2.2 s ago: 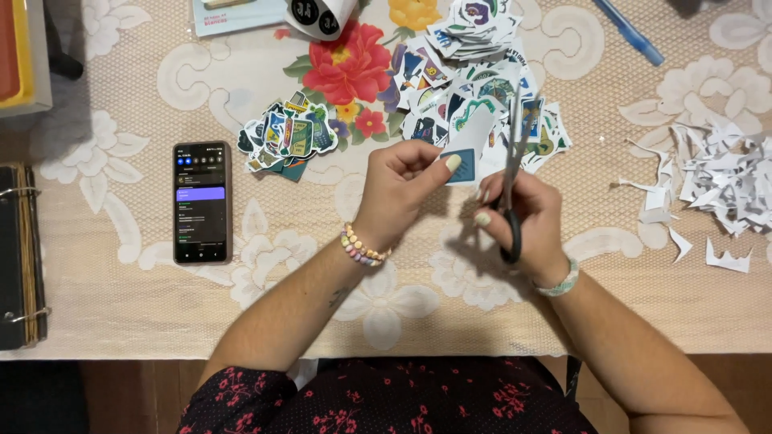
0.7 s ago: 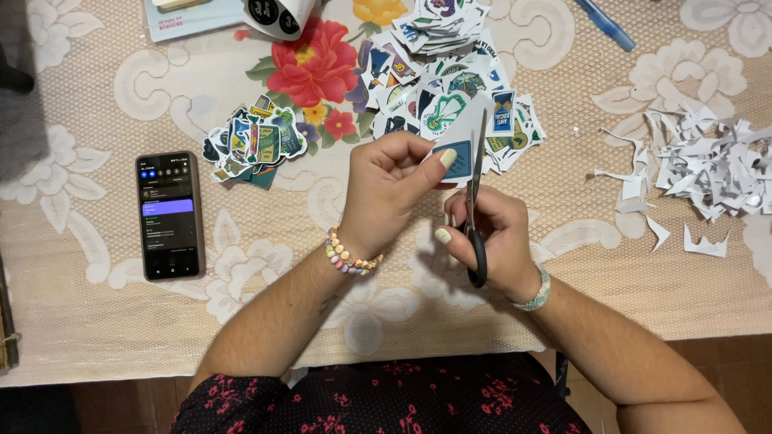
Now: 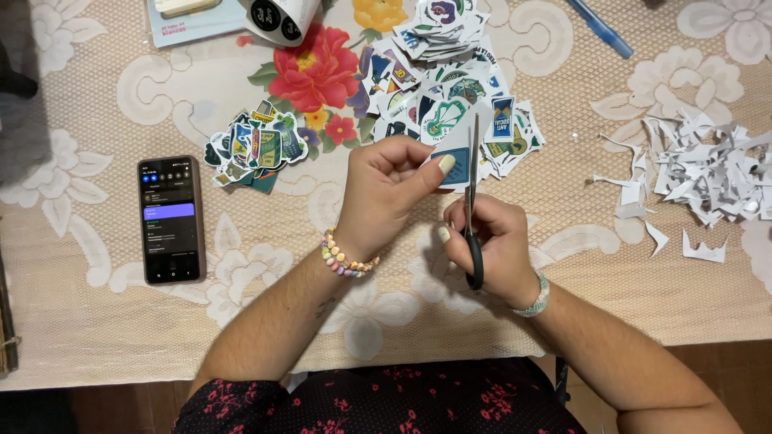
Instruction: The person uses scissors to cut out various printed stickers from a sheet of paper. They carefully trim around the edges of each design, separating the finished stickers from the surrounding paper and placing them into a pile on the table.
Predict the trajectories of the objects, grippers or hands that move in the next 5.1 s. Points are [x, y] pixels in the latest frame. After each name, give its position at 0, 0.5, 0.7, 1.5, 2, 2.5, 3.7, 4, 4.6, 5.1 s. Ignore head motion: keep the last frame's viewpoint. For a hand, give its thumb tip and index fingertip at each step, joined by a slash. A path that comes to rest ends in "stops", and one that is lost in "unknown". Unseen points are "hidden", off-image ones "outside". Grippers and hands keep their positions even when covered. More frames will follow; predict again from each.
black-handled scissors: [470, 207] [470, 204] [469, 203] [481, 200] [482, 199] [489, 197] [483, 198] [475, 199] [468, 203] [466, 204]
blue square sticker: [452, 166] [450, 165] [451, 166] [463, 182] [465, 185] [471, 182] [458, 169] [449, 164] [442, 165] [442, 171]
left hand: [447, 160]/[446, 155] [447, 159]/[446, 154] [448, 158]/[447, 156] [466, 178]/[465, 176] [464, 180]/[463, 178] [478, 190]/[476, 184] [457, 174]/[456, 166] [451, 164]/[448, 163] [451, 165]/[451, 168] [449, 174]/[446, 167]
right hand: [434, 227]/[454, 232] [438, 224]/[454, 234] [439, 225]/[455, 233] [447, 222]/[462, 226] [449, 220]/[463, 224] [457, 218]/[470, 222] [450, 224]/[465, 227] [445, 229]/[461, 233] [440, 232]/[454, 234] [439, 233]/[452, 233]

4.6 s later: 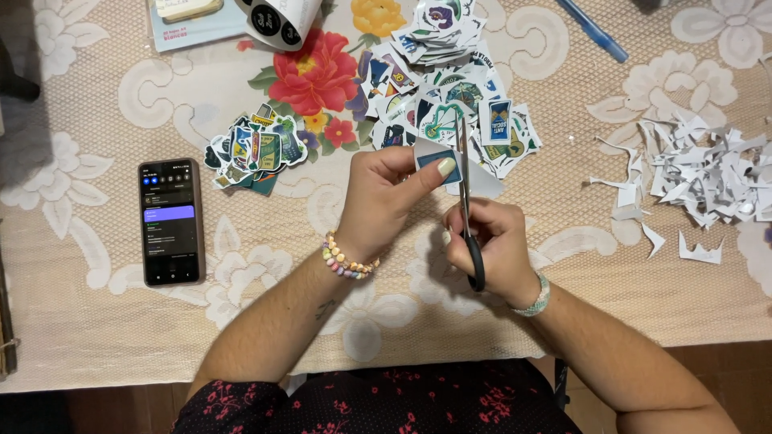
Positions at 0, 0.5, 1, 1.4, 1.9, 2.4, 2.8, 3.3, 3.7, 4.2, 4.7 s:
black-handled scissors: [466, 205] [464, 206] [460, 202] [465, 203] [466, 202] [469, 196] [494, 190] [491, 208] [472, 215] stops
blue square sticker: [439, 168] [440, 174] [438, 172] [443, 175] [445, 178] [445, 181] [453, 197] [447, 183] stops
left hand: [448, 167]/[448, 171] [446, 176]/[444, 169] [453, 169]/[451, 163] [447, 168]/[449, 167] [448, 173]/[450, 173] [451, 174]/[449, 177] [465, 189]/[463, 188] [455, 177]/[456, 174] stops
right hand: [438, 234]/[452, 236] [437, 234]/[450, 234] [437, 231]/[449, 234] [442, 230]/[453, 230] [441, 227]/[454, 229] [438, 222]/[450, 226] [457, 210]/[474, 201] [454, 240]/[469, 228] [433, 249]/[456, 245] stops

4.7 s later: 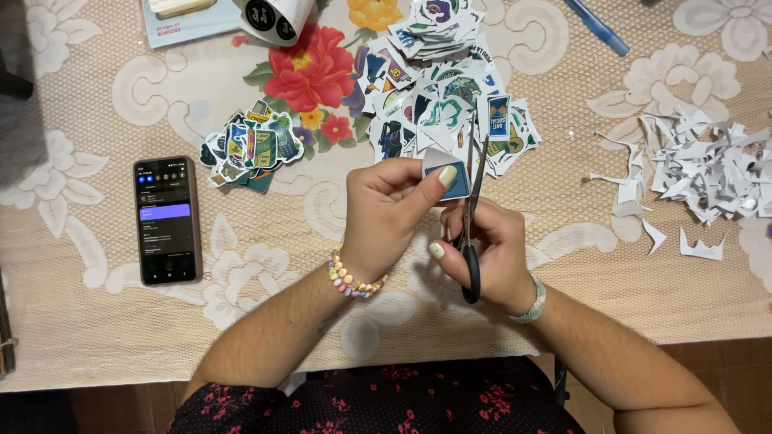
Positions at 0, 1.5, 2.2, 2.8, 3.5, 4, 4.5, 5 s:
black-handled scissors: [469, 212] [463, 210] [463, 207] [517, 188] [479, 215] [468, 213] stops
blue square sticker: [446, 180] [441, 178] [441, 177] [460, 199] [440, 177] stops
left hand: [449, 173]/[452, 172] [452, 165]/[453, 166] [447, 168]/[448, 166] [465, 200]/[459, 168] [442, 169]/[440, 166] [450, 178]/[448, 173] stops
right hand: [432, 243]/[456, 239] [432, 234]/[450, 245] [434, 234]/[449, 244] [463, 204]/[487, 206] [432, 243]/[455, 235] [427, 244]/[449, 241] [430, 243]/[450, 240] [431, 237]/[451, 240]

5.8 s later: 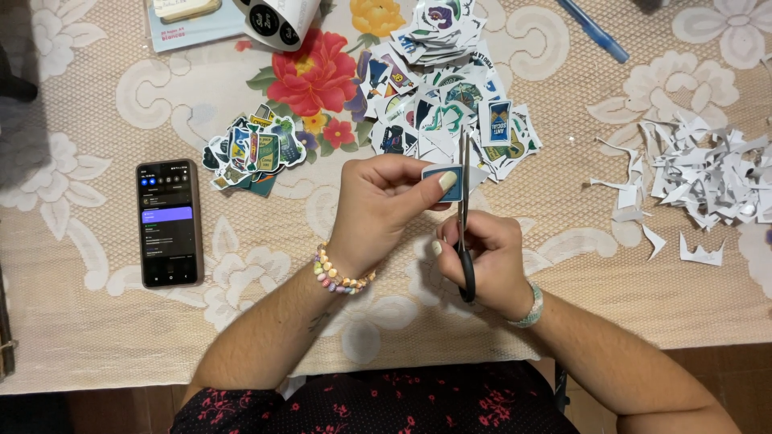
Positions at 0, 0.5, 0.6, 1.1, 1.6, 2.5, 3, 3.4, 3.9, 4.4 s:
blue square sticker: [443, 184] [443, 184] [448, 191] [455, 198] [451, 195] [446, 183] [456, 196] [459, 197] [455, 193] [448, 184]
left hand: [447, 178]/[446, 171] [448, 181]/[447, 173] [452, 187]/[449, 179] [462, 196]/[461, 185] [456, 191]/[455, 183] [458, 184]/[455, 176] [472, 199]/[470, 198] [474, 198]/[475, 197] [470, 195]/[467, 193] [460, 187]/[457, 175]
right hand: [431, 241]/[449, 247] [430, 239]/[446, 247] [431, 240]/[449, 246] [439, 236]/[458, 241] [442, 237]/[459, 242] [434, 243]/[452, 242] [441, 238]/[457, 241] [442, 235]/[457, 237] [446, 235]/[463, 237] [440, 237]/[460, 240]

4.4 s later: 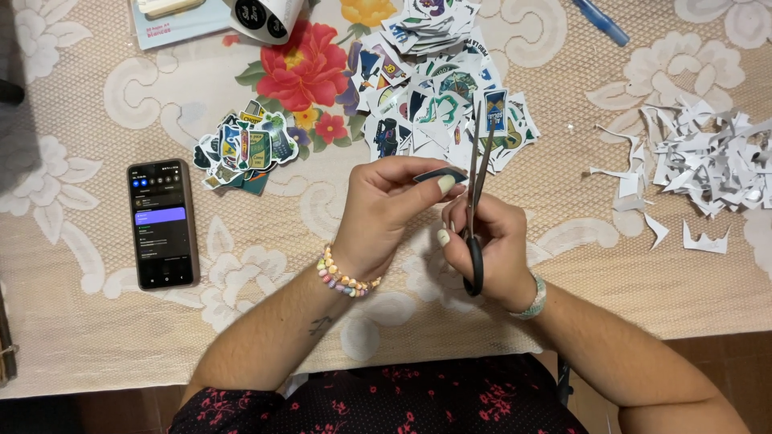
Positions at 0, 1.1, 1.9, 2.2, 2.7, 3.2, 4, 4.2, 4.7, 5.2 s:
black-handled scissors: [473, 205] [468, 209] [451, 218] [459, 212] [461, 213] stops
blue square sticker: [442, 177] [441, 183] [422, 184] [432, 177] [436, 185] [436, 183] [444, 198] [445, 197] [444, 193] [437, 186]
left hand: [454, 181]/[451, 168] [457, 179]/[453, 169] [429, 183]/[428, 173] [439, 175]/[438, 168] [442, 180]/[441, 173] [439, 177]/[438, 170] [457, 195]/[457, 185] [456, 194]/[455, 182] [450, 190]/[449, 179] [442, 179]/[441, 173]
right hand: [436, 232]/[456, 234] [433, 235]/[452, 237] [423, 247]/[442, 250] [429, 238]/[444, 241] [430, 239]/[447, 241] [428, 233]/[444, 239] [433, 232]/[450, 236] stops

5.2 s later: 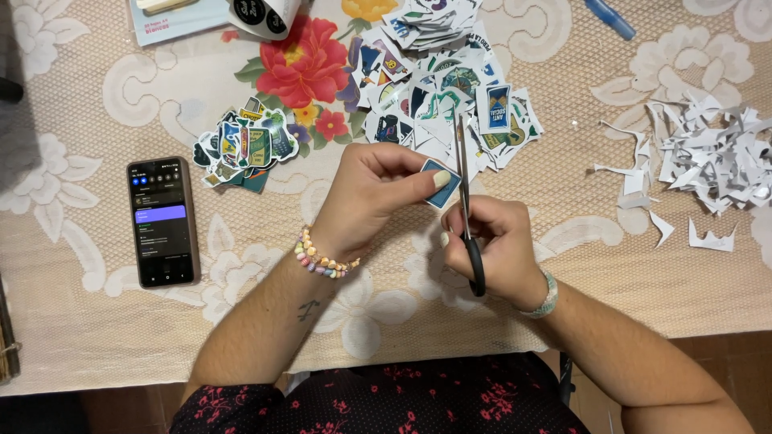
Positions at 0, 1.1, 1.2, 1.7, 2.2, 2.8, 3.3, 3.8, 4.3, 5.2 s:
black-handled scissors: [466, 206] [598, 148] [636, 137] [487, 194] [462, 211] [461, 211] [462, 211] [460, 210] [457, 210] [452, 208]
blue square sticker: [438, 183] [432, 157] [430, 159] [431, 172] [431, 173] [431, 171] [434, 172] [433, 174] [429, 174] [425, 175]
left hand: [443, 177]/[443, 170] [431, 168]/[424, 149] [432, 172]/[421, 151] [436, 175]/[428, 169] [436, 171]/[432, 172] [435, 168]/[429, 171] [436, 169]/[432, 172] [437, 169]/[434, 170] [436, 173]/[430, 171] [431, 175]/[426, 171]
right hand: [435, 234]/[453, 238] [550, 142]/[599, 99] [592, 129]/[660, 80] [452, 229]/[462, 211] [431, 244]/[447, 234] [433, 241]/[444, 237] [433, 241]/[447, 235] [431, 240]/[446, 236] [428, 242]/[444, 239] [429, 237]/[440, 238]

